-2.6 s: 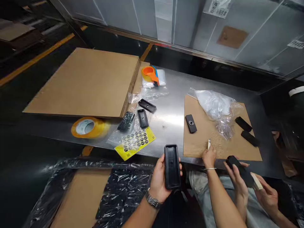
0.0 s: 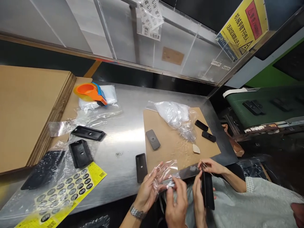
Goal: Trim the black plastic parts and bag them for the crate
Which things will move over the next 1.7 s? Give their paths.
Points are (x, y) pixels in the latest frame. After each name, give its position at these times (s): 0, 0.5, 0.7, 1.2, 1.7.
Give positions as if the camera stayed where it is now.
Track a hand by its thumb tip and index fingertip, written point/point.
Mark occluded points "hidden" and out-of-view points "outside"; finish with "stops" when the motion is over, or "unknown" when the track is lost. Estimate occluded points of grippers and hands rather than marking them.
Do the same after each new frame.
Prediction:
small clear plastic bag: (165, 175) (163, 202) (159, 202) (177, 211) (177, 198)
left hand: (160, 169)/(163, 162) (155, 188)/(156, 176) (156, 196)/(154, 182) (182, 185)/(184, 182) (183, 172)/(188, 167)
right hand: (168, 188)/(170, 175) (179, 193)/(174, 198) (193, 198)/(198, 183) (191, 205)/(194, 187) (192, 227)/(194, 207)

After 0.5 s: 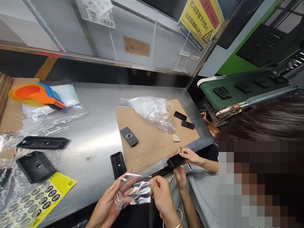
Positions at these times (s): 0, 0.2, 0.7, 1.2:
small clear plastic bag: (134, 190) (130, 192) (149, 194) (152, 184)
left hand: (123, 180)/(128, 170) (125, 186)/(126, 176) (154, 171)/(157, 169) (157, 160)/(163, 155)
right hand: (149, 178)/(147, 184) (163, 179)/(170, 166) (164, 185)/(168, 170) (168, 204)/(170, 187)

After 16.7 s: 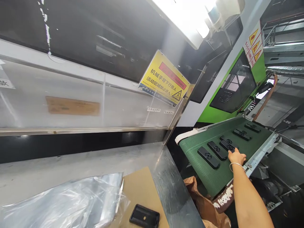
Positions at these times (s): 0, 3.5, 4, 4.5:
black plastic shell: (228, 146) outside hidden hidden

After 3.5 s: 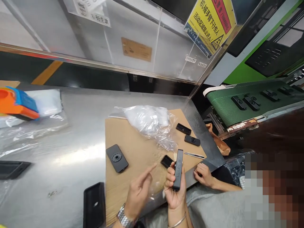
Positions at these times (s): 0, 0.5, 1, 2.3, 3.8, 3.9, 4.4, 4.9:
black plastic shell: (178, 170) (177, 171) (174, 174) (157, 186) (145, 181) stops
small clear plastic bag: (154, 189) (156, 203) hidden outside outside outside outside outside
left hand: (151, 175)/(156, 166) (151, 191)/(161, 174) (155, 213)/(169, 200) (130, 216)/(136, 203) outside outside outside outside
right hand: (181, 167)/(173, 164) (173, 172)/(165, 171) (173, 176)/(163, 174) (168, 180)/(165, 182) outside outside outside (88, 221)/(96, 220)

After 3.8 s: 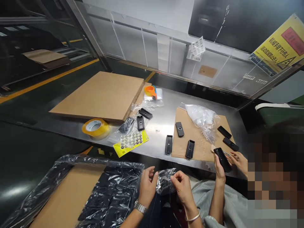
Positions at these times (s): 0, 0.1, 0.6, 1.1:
small clear plastic bag: (165, 181) (165, 169) (160, 154) (151, 138)
left hand: (161, 173)/(159, 170) (164, 167)/(163, 170) (158, 156)/(159, 152) (147, 136)/(150, 134)
right hand: (170, 177)/(174, 182) (166, 171)/(170, 176) (161, 157)/(163, 159) (170, 146)/(170, 148)

